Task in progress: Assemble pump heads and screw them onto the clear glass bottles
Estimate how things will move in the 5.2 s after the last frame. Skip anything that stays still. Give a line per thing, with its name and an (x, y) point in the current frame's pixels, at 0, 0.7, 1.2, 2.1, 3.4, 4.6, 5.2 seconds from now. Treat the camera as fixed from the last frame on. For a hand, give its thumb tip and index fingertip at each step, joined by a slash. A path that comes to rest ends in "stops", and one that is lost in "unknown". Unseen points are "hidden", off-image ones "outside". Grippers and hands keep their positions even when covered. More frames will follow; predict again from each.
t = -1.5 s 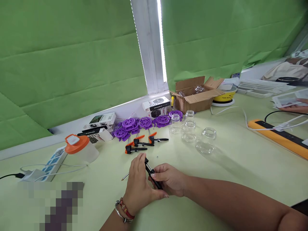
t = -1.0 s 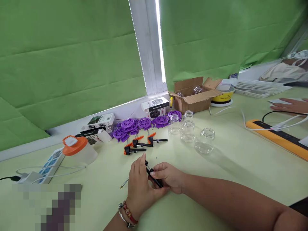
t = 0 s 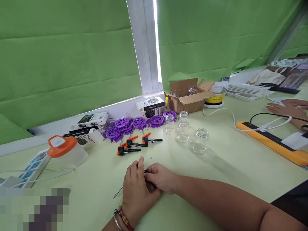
left hand: (151, 183)/(143, 158) (159, 183)/(143, 157) (157, 184)/(145, 158) (155, 184)/(143, 157) (163, 188)/(142, 158) (152, 182)/(144, 160) (152, 181)/(142, 159)

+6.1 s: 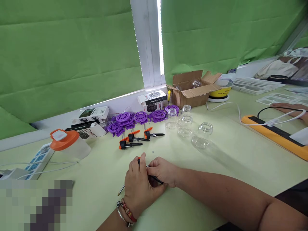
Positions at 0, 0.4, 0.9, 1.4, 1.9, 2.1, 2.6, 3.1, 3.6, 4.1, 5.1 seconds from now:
black pump head with orange lever: (149, 175) (148, 170) (146, 168) (143, 168) (141, 169) (141, 171) (140, 173) (141, 174) (141, 174) (139, 169) (139, 168)
tiny metal part: (153, 152) (153, 152) (153, 152) (152, 153) (145, 171) (145, 172) hidden hidden hidden hidden hidden
left hand: (160, 179)/(145, 154) (159, 176)/(144, 152) (155, 174)/(142, 151) (153, 178)/(138, 153) (151, 184)/(141, 158) (153, 186)/(142, 160) (152, 188)/(143, 164) (151, 189)/(144, 166) (151, 188)/(143, 167) (150, 182)/(139, 163) (150, 178)/(137, 163)
right hand: (142, 170)/(150, 178) (141, 166)/(149, 176) (155, 152)/(152, 151) (154, 153)/(154, 154) (150, 170)/(149, 171) (151, 172)/(150, 173) (151, 173)/(148, 174) (150, 173)/(148, 176) (149, 177)/(150, 175) (152, 177)/(147, 169) (154, 174)/(147, 166)

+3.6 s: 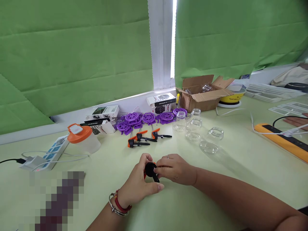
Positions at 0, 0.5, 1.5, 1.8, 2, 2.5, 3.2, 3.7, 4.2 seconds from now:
black pump head with orange lever: (151, 171) (148, 167) stops
left hand: (161, 186)/(153, 164) (159, 180)/(148, 161) (159, 176)/(146, 161) (159, 176)/(146, 160) (159, 176)/(146, 160) (159, 175)/(147, 160) (158, 176)/(148, 160) (159, 177)/(149, 159) (161, 177)/(146, 151)
right hand: (158, 175)/(158, 173) (160, 175)/(156, 168) (163, 173)/(155, 164) (163, 174)/(155, 165) (163, 174)/(155, 166) (163, 174)/(155, 166) (152, 169)/(155, 181) stops

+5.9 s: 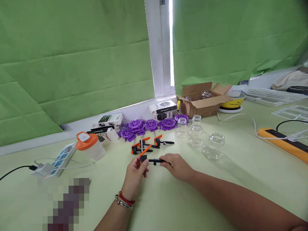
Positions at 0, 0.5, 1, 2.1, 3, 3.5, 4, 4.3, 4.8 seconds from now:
black pump head with orange lever: (148, 158) (122, 156) (123, 155) stops
black pump head with orange lever: (161, 142) (161, 142) (161, 142) (161, 142) (161, 142) (162, 142) (161, 171) (152, 168) (151, 165)
clear glass bottle: (214, 147) (214, 147) (214, 147) (214, 147) (214, 147) (214, 147) (214, 147) (214, 147) (199, 148)
left hand: (149, 160)/(147, 162) (121, 151)/(122, 156) (123, 151)/(123, 160) (137, 170)/(121, 161) (143, 179)/(131, 166) (160, 183)/(149, 165) (158, 160)/(159, 165) (149, 158)/(150, 162) (153, 165)/(149, 160)
right hand: (161, 163)/(158, 163) (163, 165)/(158, 157) (163, 167)/(158, 160) (170, 167)/(171, 151) (173, 155)/(173, 141) (173, 145)/(170, 146) (179, 169)/(174, 164) (203, 150)/(223, 135) (198, 156)/(201, 141)

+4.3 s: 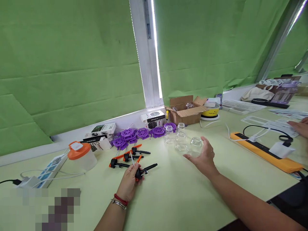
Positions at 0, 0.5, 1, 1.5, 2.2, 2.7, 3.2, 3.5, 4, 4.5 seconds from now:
black pump head with orange lever: (142, 171) (141, 169) (137, 165) (140, 167) (140, 167) (141, 168) (141, 171) stops
clear glass bottle: (195, 150) (183, 152) (159, 161) (154, 166) (153, 167) (152, 168) (152, 170) stops
left hand: (139, 162)/(141, 167) (142, 168)/(139, 164) (136, 163)/(136, 163) (141, 166)/(139, 164) (141, 166)/(140, 165) (139, 162)/(140, 165) stops
right hand: (185, 153)/(200, 138) (182, 158)/(183, 145) (172, 163)/(158, 153) (165, 168)/(154, 157) (162, 170)/(154, 159) (158, 174)/(153, 160) (157, 178)/(153, 163) (157, 179)/(153, 164) stops

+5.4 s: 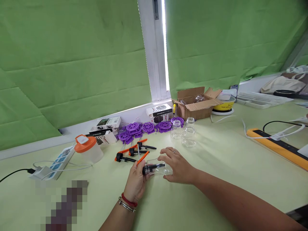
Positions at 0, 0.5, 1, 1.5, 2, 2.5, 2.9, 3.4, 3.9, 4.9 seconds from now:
left hand: (146, 159)/(146, 162) (144, 158)/(146, 162) (144, 158)/(145, 162) (143, 158)/(144, 161) (143, 158)/(143, 162) (144, 157)/(144, 162) (145, 158)/(146, 163) (143, 158)/(147, 166) (141, 157)/(145, 169) (141, 157)/(143, 168)
right hand: (166, 175)/(159, 161) (167, 165)/(158, 163) (165, 170)/(159, 161) (162, 176)/(161, 148) (167, 175)/(162, 150) (167, 176)/(163, 152) (165, 158)/(166, 163) (166, 161)/(161, 151) (169, 175)/(162, 148) (170, 166)/(163, 147)

